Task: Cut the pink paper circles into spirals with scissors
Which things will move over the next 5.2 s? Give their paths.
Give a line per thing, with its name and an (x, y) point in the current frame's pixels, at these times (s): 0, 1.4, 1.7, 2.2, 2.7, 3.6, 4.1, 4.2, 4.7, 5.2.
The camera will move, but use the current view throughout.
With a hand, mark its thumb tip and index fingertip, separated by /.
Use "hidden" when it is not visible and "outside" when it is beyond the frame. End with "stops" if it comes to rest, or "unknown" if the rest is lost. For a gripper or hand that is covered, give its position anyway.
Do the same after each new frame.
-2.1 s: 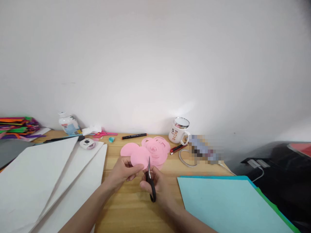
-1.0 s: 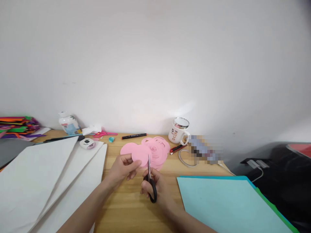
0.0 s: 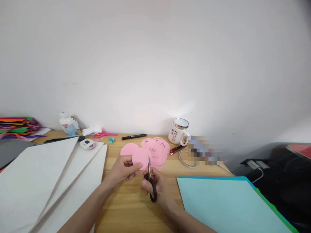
left hand: (143, 165)/(137, 171) (145, 165)/(141, 172) (144, 165)/(140, 172) (142, 163)/(137, 169) (144, 166)/(139, 173) (144, 164)/(137, 170) (142, 160)/(132, 167) (141, 159)/(136, 165) (145, 166)/(141, 171) (143, 164)/(138, 170)

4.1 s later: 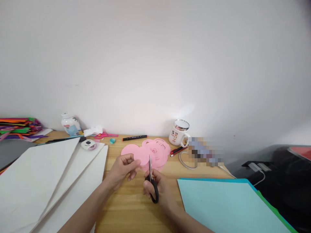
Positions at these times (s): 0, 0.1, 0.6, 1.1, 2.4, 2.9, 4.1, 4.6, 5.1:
left hand: (143, 161)/(133, 168) (143, 160)/(137, 166) (146, 166)/(142, 172) (144, 164)/(139, 171) (145, 166)/(142, 173) (144, 164)/(136, 170) (148, 165)/(145, 175) (146, 164)/(144, 175) (143, 161)/(136, 174)

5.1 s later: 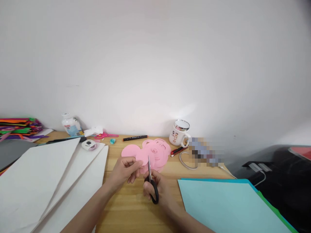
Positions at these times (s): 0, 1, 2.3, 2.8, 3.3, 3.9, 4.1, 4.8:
left hand: (143, 161)/(137, 174) (146, 164)/(141, 177) (145, 163)/(142, 176) (142, 160)/(136, 174) (145, 164)/(143, 176) (144, 162)/(138, 177) (141, 160)/(137, 175) (146, 165)/(145, 177)

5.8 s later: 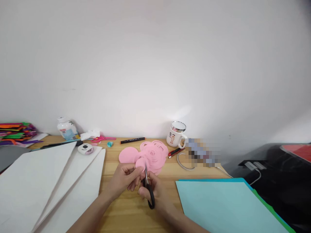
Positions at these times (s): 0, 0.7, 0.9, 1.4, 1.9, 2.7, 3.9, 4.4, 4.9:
black-handled scissors: (148, 185) (147, 185) (147, 186) (148, 185) (148, 185) (156, 174) (134, 214) (137, 230) outside
pink paper circle with spiral cut: (141, 164) (141, 163) (141, 164) (141, 165) (141, 164) (138, 177) (138, 185) (132, 197) outside
left hand: (143, 168)/(141, 180) (137, 162)/(133, 177) (142, 167)/(136, 180) (143, 169)/(136, 180) (140, 165)/(135, 175) (136, 176)/(132, 181) (130, 162)/(130, 165) (128, 161)/(128, 164) (128, 160)/(129, 162)
right hand: (138, 192)/(142, 183) (137, 190)/(142, 186) (136, 191)/(140, 185) (137, 190)/(142, 183) (137, 189)/(143, 185) (147, 171)/(150, 174) (139, 202)/(138, 205) (141, 227)/(138, 224) outside

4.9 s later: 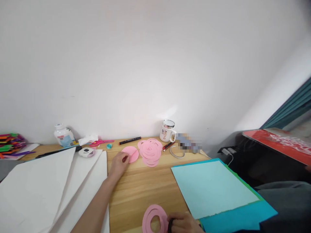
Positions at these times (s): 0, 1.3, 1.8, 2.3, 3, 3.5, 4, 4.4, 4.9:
black-handled scissors: (170, 226) (157, 151) (150, 164) (149, 167) (149, 169) (149, 168) stops
pink paper circle: (130, 154) (143, 149) (132, 148) (137, 150) (137, 151) stops
left hand: (129, 157)/(130, 158) (143, 157)/(142, 162) (139, 152)/(139, 165) (143, 156)/(142, 165) (145, 157)/(143, 166) (144, 158)/(144, 166) (144, 158)/(144, 166) (145, 157)/(144, 166) (145, 159)/(144, 169)
right hand: (161, 231)/outside (148, 155)/(152, 150) (146, 171)/(145, 164) (144, 174)/(145, 167) (144, 172)/(145, 169) (143, 173)/(146, 168) (144, 171)/(146, 169) stops

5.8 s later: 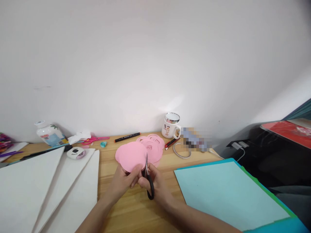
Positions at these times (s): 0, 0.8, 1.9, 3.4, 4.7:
left hand: (142, 165)/(137, 183) (141, 166)/(137, 177) (142, 165)/(137, 176) (141, 166)/(135, 177) (140, 165)/(134, 177)

